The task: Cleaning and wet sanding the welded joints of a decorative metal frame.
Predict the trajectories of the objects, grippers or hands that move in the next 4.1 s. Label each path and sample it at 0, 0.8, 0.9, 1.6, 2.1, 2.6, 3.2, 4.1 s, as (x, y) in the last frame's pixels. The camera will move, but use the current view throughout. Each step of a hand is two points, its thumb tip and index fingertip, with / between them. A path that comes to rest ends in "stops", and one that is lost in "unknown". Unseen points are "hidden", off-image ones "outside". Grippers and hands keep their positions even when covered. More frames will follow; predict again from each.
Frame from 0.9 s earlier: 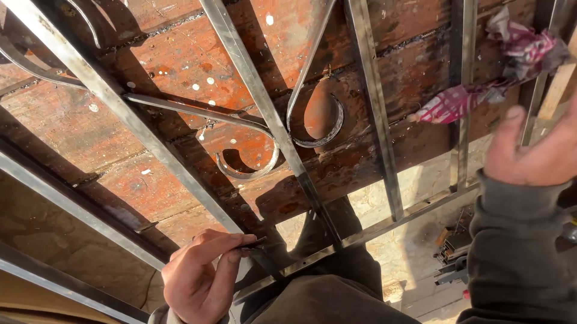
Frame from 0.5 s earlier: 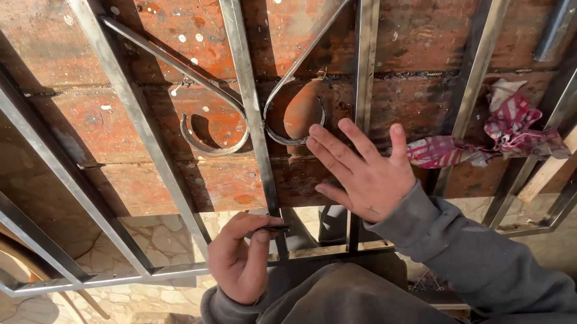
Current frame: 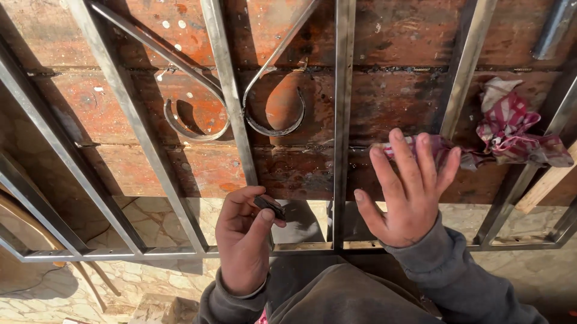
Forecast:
small piece of dark sandpaper: (269, 207) (455, 318) hidden hidden hidden hidden hidden hidden
left hand: (268, 210)/(261, 190) (458, 266)/(451, 253) unknown
right hand: (353, 191)/(375, 151) (556, 273)/(562, 244) (541, 262)/(538, 237) unknown

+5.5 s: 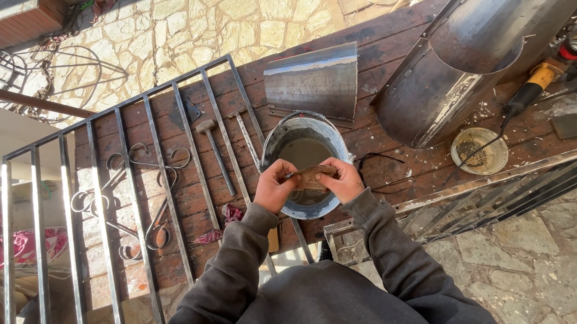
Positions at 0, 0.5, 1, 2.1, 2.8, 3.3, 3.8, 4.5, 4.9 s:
small piece of dark sandpaper: (311, 176) (308, 185) (310, 189) (298, 169) (289, 171) (299, 177) (307, 181) (295, 174) (288, 194)
left hand: (298, 177)/(295, 172) (303, 177)/(302, 177) (307, 176)/(309, 176) (304, 176)/(307, 171) (284, 166)/(287, 170) (297, 168)/(297, 166) (302, 180)/(302, 176) (289, 181)/(291, 177) (286, 201)/(286, 198)
right hand: (316, 176)/(316, 171) (310, 183)/(310, 178) (316, 186)/(317, 177) (312, 181)/(311, 176) (313, 174)/(313, 169) (330, 164)/(333, 143) (337, 186)/(340, 167) (298, 176)/(303, 165) (291, 198)/(292, 189)

